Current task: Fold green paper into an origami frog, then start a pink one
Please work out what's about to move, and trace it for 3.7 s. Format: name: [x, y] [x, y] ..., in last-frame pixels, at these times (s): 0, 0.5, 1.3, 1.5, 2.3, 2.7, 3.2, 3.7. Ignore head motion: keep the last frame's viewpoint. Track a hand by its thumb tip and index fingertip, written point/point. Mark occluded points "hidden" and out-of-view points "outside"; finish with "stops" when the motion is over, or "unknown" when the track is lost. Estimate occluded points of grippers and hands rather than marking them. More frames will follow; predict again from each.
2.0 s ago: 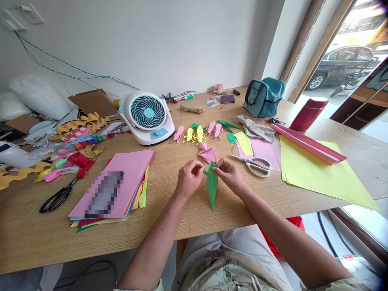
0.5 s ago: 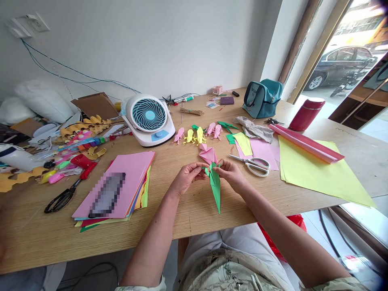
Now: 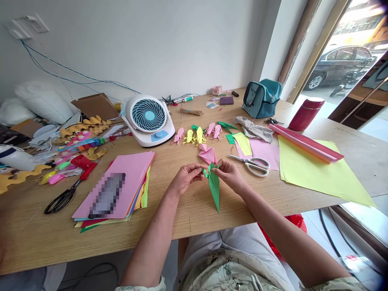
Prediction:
green origami frog: [214, 184] [214, 184] [213, 184] [213, 183] [212, 182] [208, 183] stops
right hand: [212, 168]/[216, 170] [211, 168]/[216, 169] [210, 168]/[216, 170] [211, 168]/[216, 169] [212, 166]/[216, 169] [209, 168]/[213, 170] [211, 167]/[211, 162] [211, 168]/[211, 166]

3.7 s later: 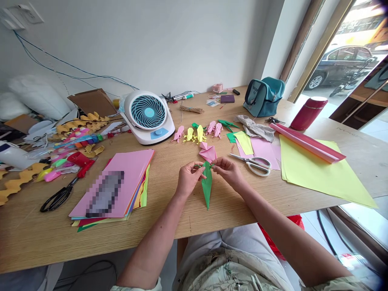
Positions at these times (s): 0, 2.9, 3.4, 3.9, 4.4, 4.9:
green origami frog: [207, 182] [205, 174] [200, 170] [200, 171] [199, 173] [203, 177]
left hand: [206, 167]/[205, 166] [200, 166]/[197, 164] [194, 164]/[192, 161] unknown
right hand: [212, 167]/[212, 165] [206, 156]/[209, 164] [334, 227]/[311, 214] outside/[329, 264] [207, 156]/[208, 154] [200, 169]/[203, 160]

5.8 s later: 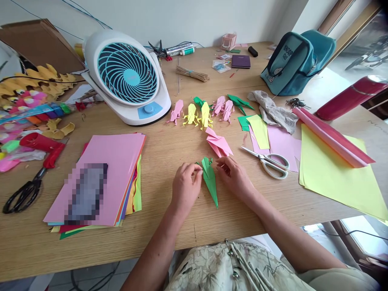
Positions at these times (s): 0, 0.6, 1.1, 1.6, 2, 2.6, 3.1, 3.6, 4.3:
green origami frog: [209, 178] [209, 178] [209, 179] [209, 178] [210, 178] [210, 178] [209, 178] [208, 175] [205, 167]
left hand: [199, 171]/[202, 171] [215, 189]/[210, 176] [214, 189]/[210, 175] [214, 187]/[210, 175] [214, 187]/[211, 174] [216, 186]/[210, 169] [216, 185]/[211, 168] [216, 184]/[211, 168] [221, 185]/[214, 170]
right hand: [220, 167]/[216, 164] [215, 162]/[211, 161] [212, 162]/[214, 166] [214, 162]/[216, 167] [214, 161]/[219, 166] [217, 163]/[213, 164] [217, 164]/[211, 165] [216, 167]/[210, 168] [215, 166]/[216, 162]

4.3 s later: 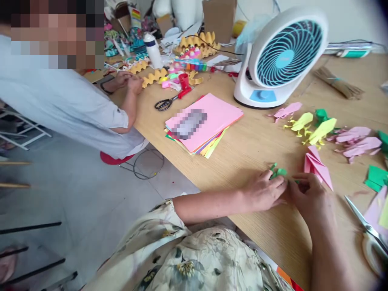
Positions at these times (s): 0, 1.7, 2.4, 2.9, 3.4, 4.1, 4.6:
green origami frog: [278, 174] [278, 188] [274, 187] [274, 180] [275, 182] stops
right hand: [289, 182]/[293, 180] [293, 185]/[290, 183] [296, 185]/[288, 179] [295, 183]/[290, 177] [296, 182]/[291, 182] [299, 186]/[291, 183] [299, 188]/[292, 185]

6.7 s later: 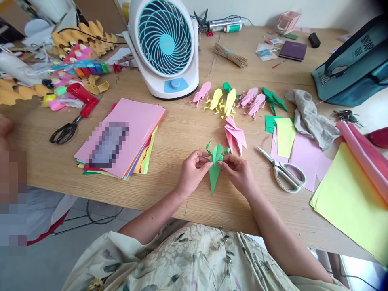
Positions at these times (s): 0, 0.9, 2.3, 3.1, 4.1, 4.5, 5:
left hand: [213, 163]/[208, 158] [220, 162]/[217, 161] [220, 163]/[220, 166] [215, 163]/[212, 170] [211, 151]/[211, 143] [201, 155]/[213, 152] [208, 156]/[213, 157]
right hand: [217, 163]/[220, 167] [219, 162]/[222, 164] [223, 158]/[222, 162] [226, 156]/[230, 154] [215, 163]/[215, 169] [215, 164]/[217, 170] [215, 165]/[213, 170]

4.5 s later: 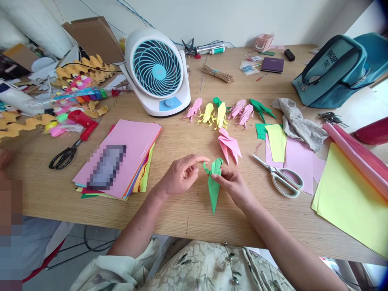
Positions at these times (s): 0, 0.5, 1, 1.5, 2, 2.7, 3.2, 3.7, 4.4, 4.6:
left hand: [198, 169]/[209, 165] [205, 168]/[209, 169] [207, 170]/[207, 169] [207, 170]/[209, 172] [210, 170]/[210, 172] [211, 170]/[208, 175] [211, 171]/[208, 174] [211, 170]/[207, 173] [217, 174]/[210, 166] [216, 174]/[210, 170]
right hand: [212, 176]/[215, 181] [211, 177]/[211, 182] [212, 177]/[211, 180] [209, 178]/[212, 182] [210, 177]/[214, 179] [214, 172]/[217, 171] [214, 173]/[219, 174] [221, 166]/[220, 172] [220, 168]/[219, 169] [221, 170]/[218, 168]

